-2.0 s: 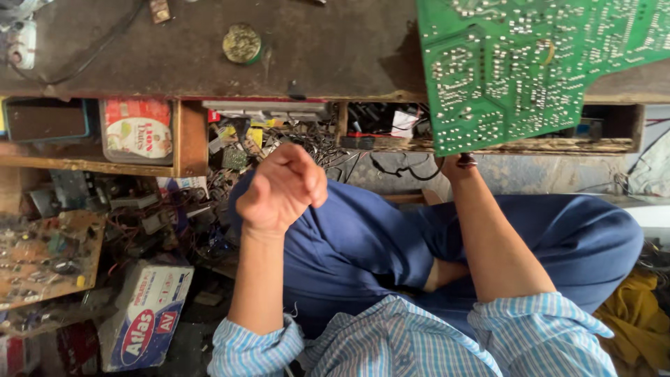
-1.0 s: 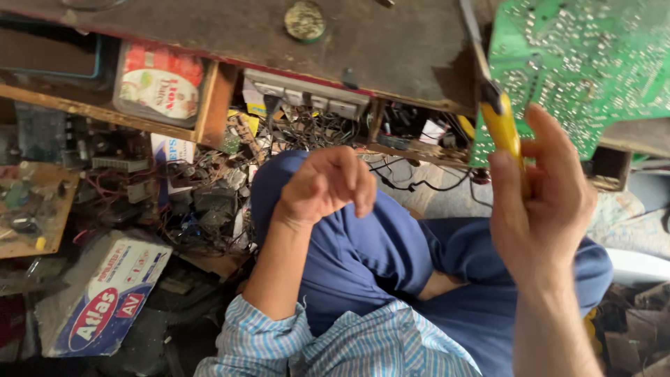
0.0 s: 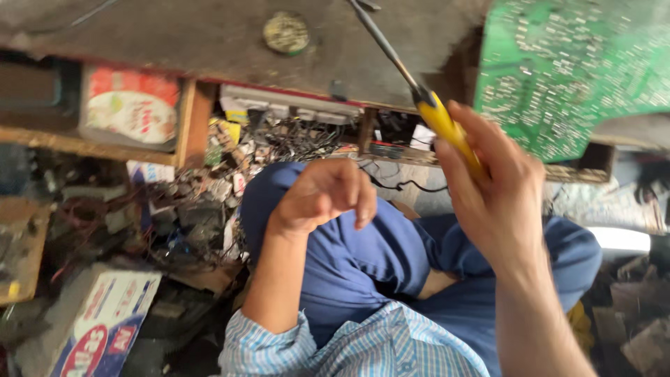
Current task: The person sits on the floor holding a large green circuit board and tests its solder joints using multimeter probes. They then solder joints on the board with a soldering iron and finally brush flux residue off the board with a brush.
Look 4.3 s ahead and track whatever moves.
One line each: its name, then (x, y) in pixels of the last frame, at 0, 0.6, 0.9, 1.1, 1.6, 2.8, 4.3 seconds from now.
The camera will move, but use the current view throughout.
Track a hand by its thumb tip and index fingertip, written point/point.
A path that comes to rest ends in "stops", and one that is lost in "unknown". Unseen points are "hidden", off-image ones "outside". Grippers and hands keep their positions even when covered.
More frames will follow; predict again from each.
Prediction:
yellow-handled soldering iron: (423, 98) (633, 200) (653, 194) (610, 176) (574, 169) (587, 163) (610, 155)
left hand: (319, 203)/(345, 201) (624, 57)/(625, 32) (591, 16)/outside (555, 35)/outside (523, 45)/outside (532, 49)/outside (527, 71)/(561, 29)
right hand: (448, 152)/(461, 116) (627, 238)/(656, 231) (646, 232)/outside (613, 209)/(642, 199) (581, 203)/(605, 190) (603, 195)/(621, 182) (622, 188)/(647, 173)

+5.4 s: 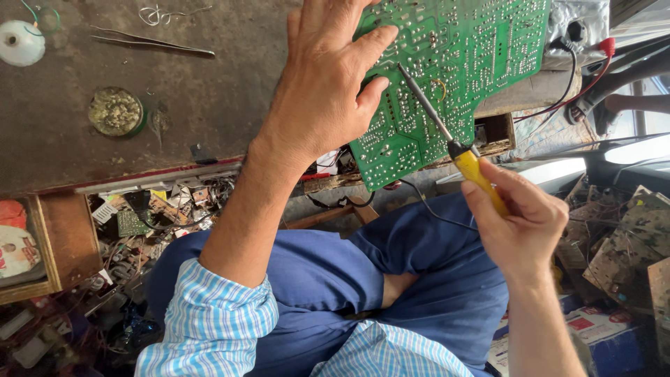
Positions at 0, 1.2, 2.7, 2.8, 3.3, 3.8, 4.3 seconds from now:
yellow-handled soldering iron: (456, 150) (441, 158) (334, 169) (228, 139) (206, 131) (489, 162) (460, 156)
left hand: (380, 86)/(389, 35) (380, 85)/(388, 34) (396, 33)/(386, 20) (420, 46)/(412, 30) (435, 71)/(442, 28) (383, 62)/outside (374, 83)/(381, 8)
right hand: (471, 183)/(488, 162) (452, 194)/(465, 173) (344, 184)/(349, 169) (274, 169)/(277, 164) (246, 160)/(246, 132) (495, 200)/(515, 183) (473, 191)/(489, 169)

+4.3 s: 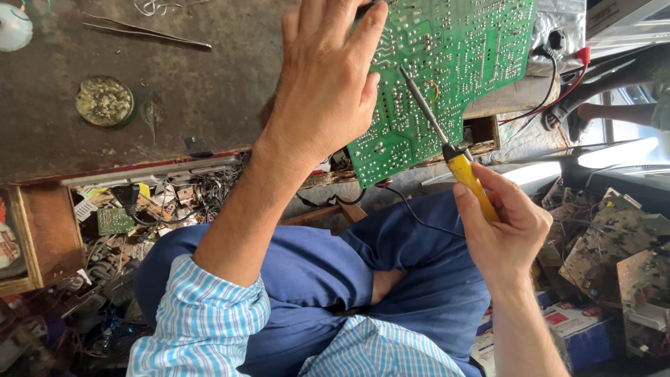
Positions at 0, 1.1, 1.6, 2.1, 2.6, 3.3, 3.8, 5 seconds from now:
yellow-handled soldering iron: (451, 153) (443, 152) (443, 152) (516, 132) (469, 138) (471, 138) (462, 140) (451, 143)
right hand: (463, 187)/(478, 165) (455, 184)/(469, 164) (454, 186)/(468, 166) (520, 175)/(541, 156) (480, 174)/(498, 154) (478, 174)/(495, 153) (471, 174)/(485, 158) (458, 179)/(474, 161)

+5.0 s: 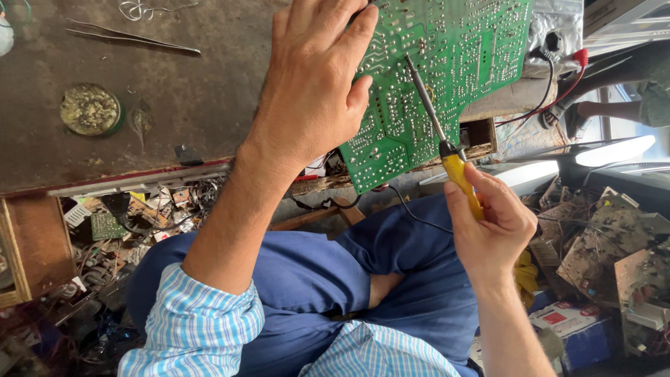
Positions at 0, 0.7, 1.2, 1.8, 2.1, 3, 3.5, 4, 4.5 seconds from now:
yellow-handled soldering iron: (447, 149) (442, 150) (443, 152) (443, 151) (444, 149) (501, 208) hidden hidden hidden
right hand: (454, 185)/(470, 167) (450, 189)/(465, 170) (450, 190)/(463, 171) (450, 189)/(466, 169) (452, 186)/(467, 167) (476, 226)/(494, 205) (373, 151)/(372, 140) (339, 133)/(327, 133) (345, 126)/(341, 120)

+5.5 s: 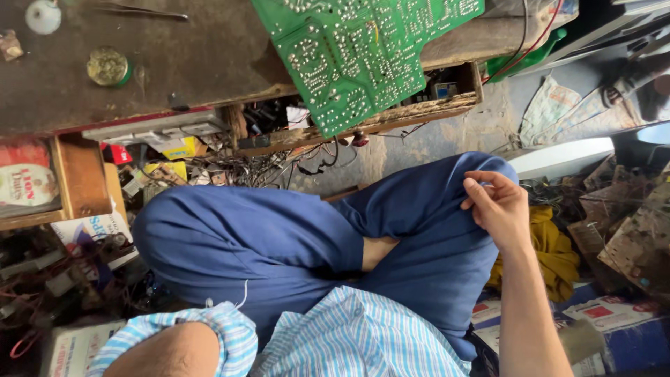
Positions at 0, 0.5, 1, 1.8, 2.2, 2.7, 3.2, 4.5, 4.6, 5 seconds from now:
large green circuit board: (364, 34) (364, 34) (364, 34) (364, 34) (362, 33) (380, 47) (376, 50) (383, 21) (380, 25) (376, 50)
yellow toothbrush: hidden hidden hidden hidden hidden hidden hidden (351, 117) (351, 117) (337, 144)
worn wooden drawer with knob: (356, 117) (356, 117) (356, 117) (356, 117) (356, 117) (356, 117) (356, 117) (366, 117) (366, 129) (358, 160)
right hand: (469, 182)/(466, 177) (470, 182)/(468, 176) (470, 185)/(466, 179) (467, 68)/(508, 11) (467, 60)/(501, 1) (447, 129)/(491, 77) (387, 158)/(468, 83) (363, 149)/(373, 111) (369, 163)/(377, 126) (356, 152)/(361, 153)

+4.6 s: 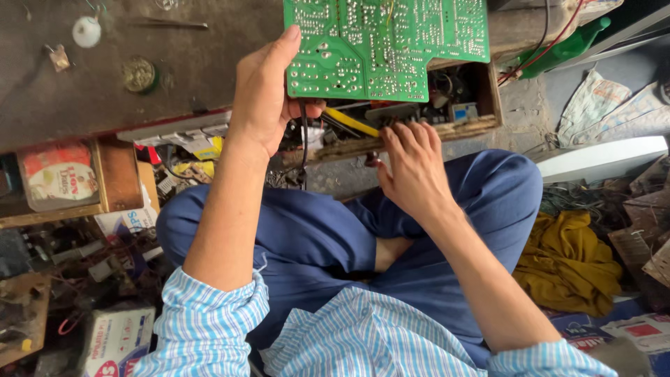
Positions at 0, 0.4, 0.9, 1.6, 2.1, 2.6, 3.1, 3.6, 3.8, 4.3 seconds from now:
large green circuit board: (385, 23) (377, 48) (360, 32) (364, 36) (359, 39) (356, 39) (352, 40) (349, 42) (351, 44) (350, 52)
yellow toothbrush: (352, 123) (344, 143) (340, 151) (417, 34) (412, 62) (388, 90) (315, 92) (333, 89) (377, 89) (354, 55)
worn wooden drawer with knob: (377, 128) (369, 159) stops
left hand: (290, 27)/(320, 46) (287, 39)/(318, 54) (286, 50)/(310, 52) (278, 65)/(294, 31) (277, 70)/(292, 30) (279, 73)/(294, 39) (279, 76)/(290, 38) (280, 81)/(287, 40) (283, 86)/(286, 45) (284, 85)/(289, 48)
right hand: (379, 162)/(386, 124) (366, 152)/(372, 152) (391, 166)/(382, 146) (439, 90)/(443, 66) (442, 119)/(450, 97) (418, 148)/(421, 123) (377, 121)/(368, 103) (380, 126)/(372, 104) (407, 151)/(411, 128) (393, 115)/(388, 91)

